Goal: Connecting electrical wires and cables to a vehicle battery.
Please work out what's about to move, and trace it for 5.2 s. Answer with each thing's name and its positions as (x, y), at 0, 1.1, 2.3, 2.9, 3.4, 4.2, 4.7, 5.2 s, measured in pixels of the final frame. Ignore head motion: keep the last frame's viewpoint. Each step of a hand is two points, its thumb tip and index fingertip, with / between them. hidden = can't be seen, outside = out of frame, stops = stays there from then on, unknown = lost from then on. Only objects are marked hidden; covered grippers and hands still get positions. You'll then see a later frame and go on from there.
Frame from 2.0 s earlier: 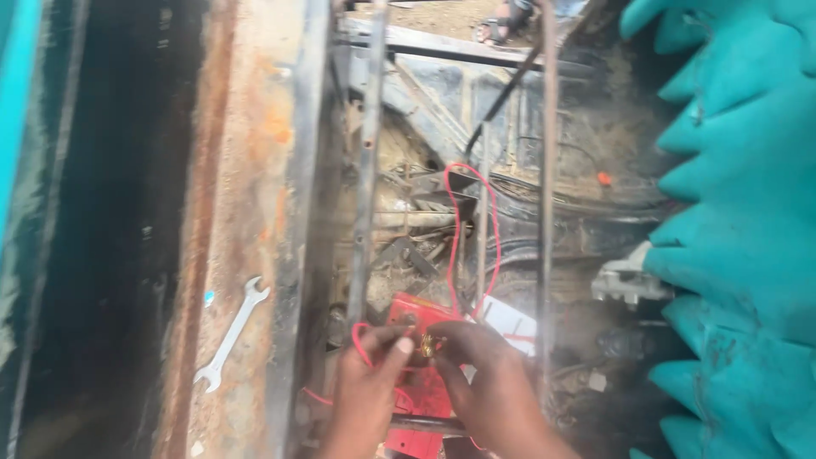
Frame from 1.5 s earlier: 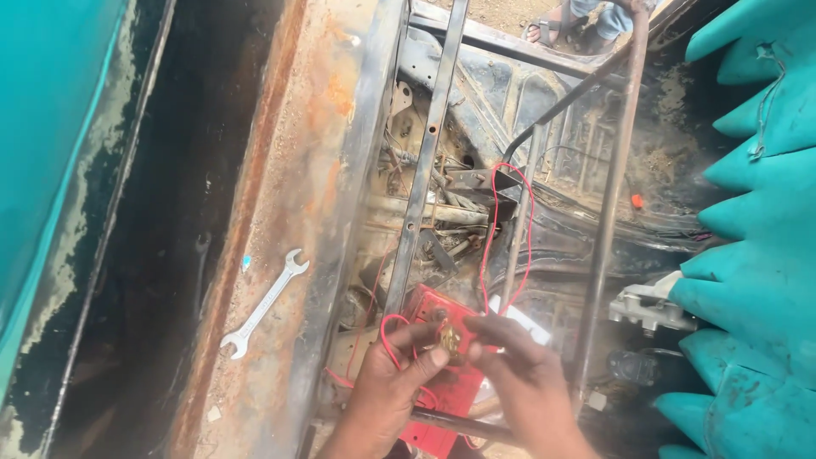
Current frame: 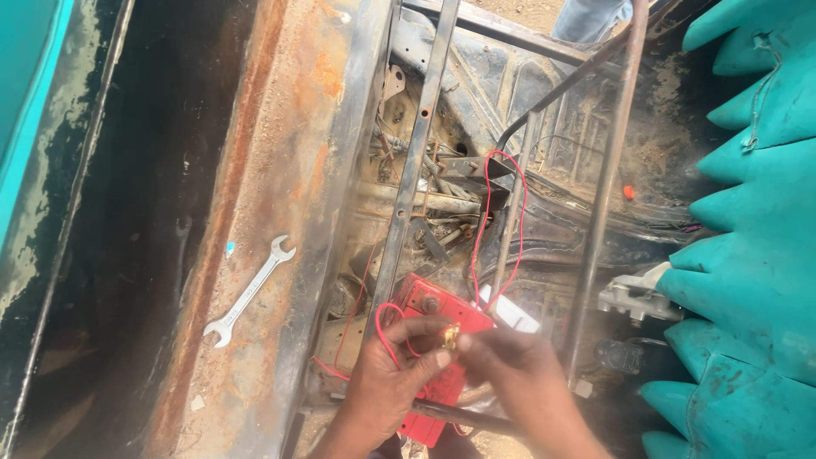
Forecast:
brass battery terminal clamp: (451, 337) (452, 337) (465, 340) (473, 343) (478, 343) (479, 345) (480, 347) (473, 340)
red electrical wire: (381, 314) (381, 313) (399, 309) stops
left hand: (447, 355)/(446, 331) (447, 354)/(449, 328) (452, 342)/(459, 331) (457, 341)/(466, 328) (452, 349)/(460, 343) (451, 344)/(453, 352) (454, 348)/(451, 353) (456, 349)/(463, 327)
right hand: (465, 347)/(462, 347) (456, 373)/(459, 325) (466, 363)/(470, 330) (474, 364)/(480, 330) (481, 355)/(481, 323) (477, 353)/(481, 331) (477, 354)/(481, 334) (476, 362)/(482, 328)

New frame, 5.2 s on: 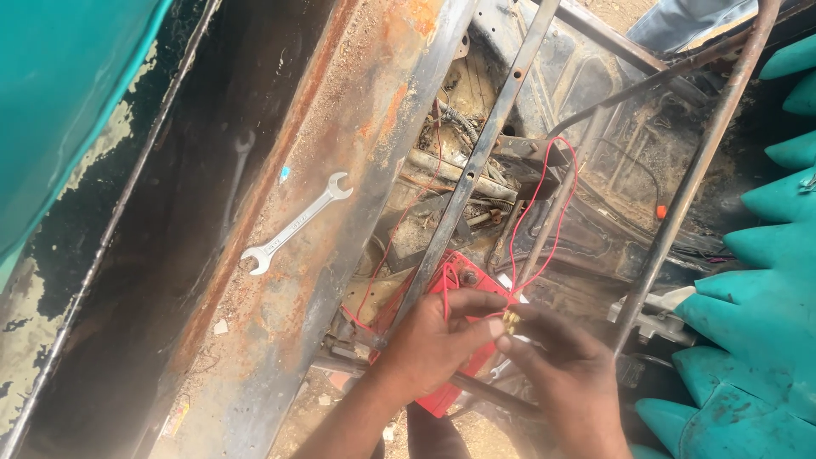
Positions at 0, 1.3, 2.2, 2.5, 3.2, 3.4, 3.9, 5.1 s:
red electrical wire: (445, 270) (446, 274) (438, 269) (433, 268) (433, 265) (435, 267) (440, 270) (471, 275)
left hand: (497, 325)/(503, 306) (500, 340)/(506, 316) (498, 336)/(498, 321) (498, 330)/(498, 317) (489, 321)/(494, 313) (489, 324)/(493, 315) (490, 325)/(490, 317) (487, 327)/(488, 323)
right hand: (507, 343)/(515, 313) (520, 344)/(518, 333) (504, 350)/(506, 331) (500, 346)/(508, 322) (521, 352)/(528, 329) (517, 348)/(533, 321) (508, 346)/(521, 322) (501, 342)/(518, 318)

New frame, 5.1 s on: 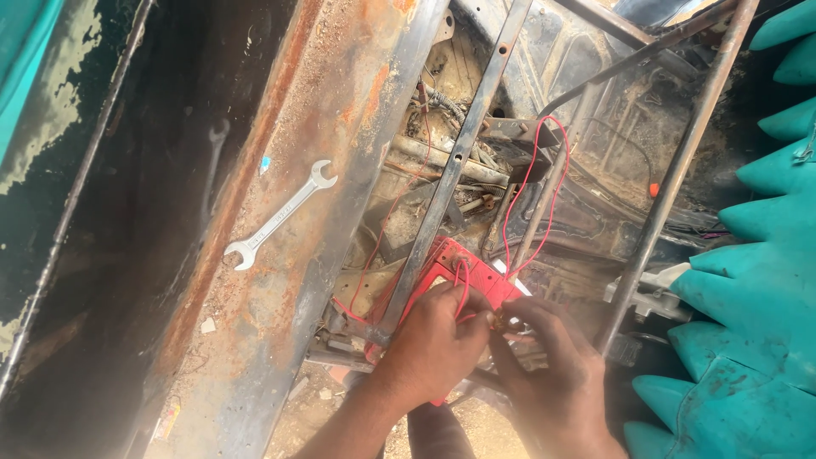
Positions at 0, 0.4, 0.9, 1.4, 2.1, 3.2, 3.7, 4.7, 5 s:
brass battery terminal clamp: (497, 321) (493, 322) (496, 318) (495, 315) (518, 317) (468, 377) (465, 381) (469, 385) (457, 404)
red electrical wire: (463, 264) (462, 261) (457, 263) (448, 257) (481, 221) (529, 258) (548, 276) (552, 278) (550, 302)
left hand: (480, 317)/(482, 312) (479, 315)/(476, 310) (484, 317)/(486, 318) (478, 311)/(486, 300) (468, 366)/(451, 337) (459, 387)/(463, 361) (452, 394)/(459, 366) (452, 396)/(462, 370) (439, 405)/(452, 382)
right hand: (495, 331)/(511, 306) (492, 337)/(503, 308) (492, 327)/(512, 307) (491, 326)/(511, 304) (515, 338)/(526, 312) (485, 378)/(480, 370) (480, 376)/(475, 368) (477, 398)/(474, 382) (477, 409)/(457, 393)

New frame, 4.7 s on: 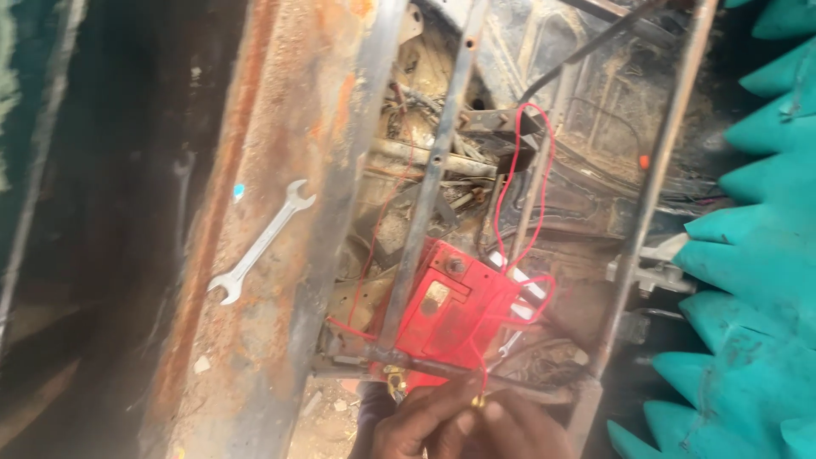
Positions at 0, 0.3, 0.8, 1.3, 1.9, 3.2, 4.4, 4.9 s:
brass battery terminal clamp: (478, 402) (470, 418) (475, 315) (474, 321) (474, 328) (486, 337) (481, 333) (480, 329)
red electrical wire: (548, 279) (550, 299) (497, 214) (432, 199) (506, 243) (501, 269) (498, 264) (496, 260)
small silver wrench: (509, 344) (509, 344) (509, 344) (555, 364) (611, 387) (482, 328) stops
left hand: (462, 417)/(469, 388) (452, 423)/(462, 397) (470, 325)/(475, 305) (425, 334)/(443, 322) (475, 331)/(481, 301) (483, 344)/(484, 309) (479, 337)/(478, 308) (480, 337)/(478, 305)
right hand: (489, 413)/(484, 396) (491, 421)/(468, 406) (571, 390)/(579, 390) (475, 332)/(473, 322) (589, 394)/(584, 384) (496, 345)/(492, 330) (500, 335)/(499, 328) (504, 354)/(501, 320)

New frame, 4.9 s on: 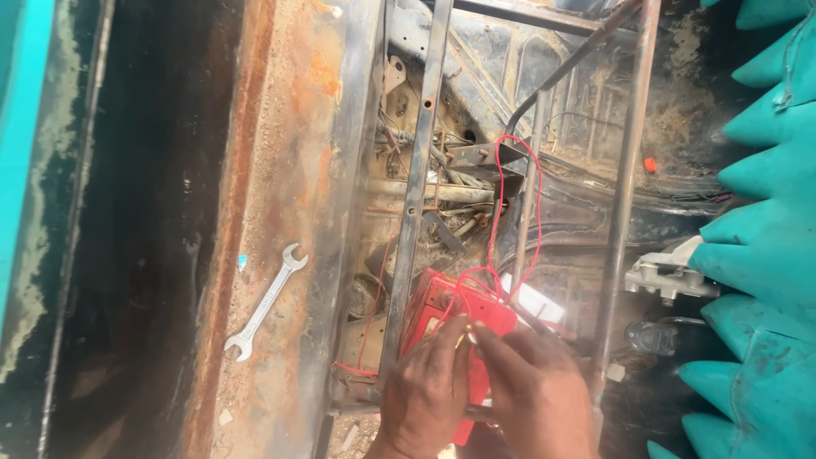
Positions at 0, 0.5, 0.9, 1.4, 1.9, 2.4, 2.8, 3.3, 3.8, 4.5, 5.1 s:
right hand: (489, 360)/(481, 327) (492, 346)/(491, 337) (486, 360)/(481, 330) (486, 353)/(484, 327) (489, 347)/(484, 331) (489, 357)/(480, 325) (486, 356)/(477, 328) (486, 358)/(473, 325) (488, 352)/(477, 328) (485, 327)/(489, 344) (490, 355)/(477, 330)

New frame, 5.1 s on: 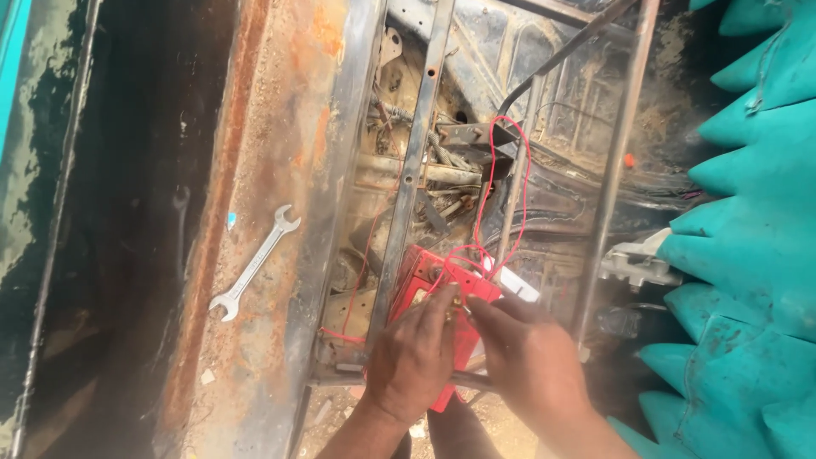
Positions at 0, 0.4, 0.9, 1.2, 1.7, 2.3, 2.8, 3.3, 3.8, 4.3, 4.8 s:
right hand: (483, 329)/(471, 304) (469, 348)/(467, 307) (480, 310)/(484, 305) (483, 312)/(478, 301) (484, 303)/(479, 312) (482, 308)/(483, 309) (502, 327)/(465, 291) (497, 322)/(470, 296) (486, 310)/(483, 297) (470, 360)/(464, 293) (476, 306)/(476, 298)

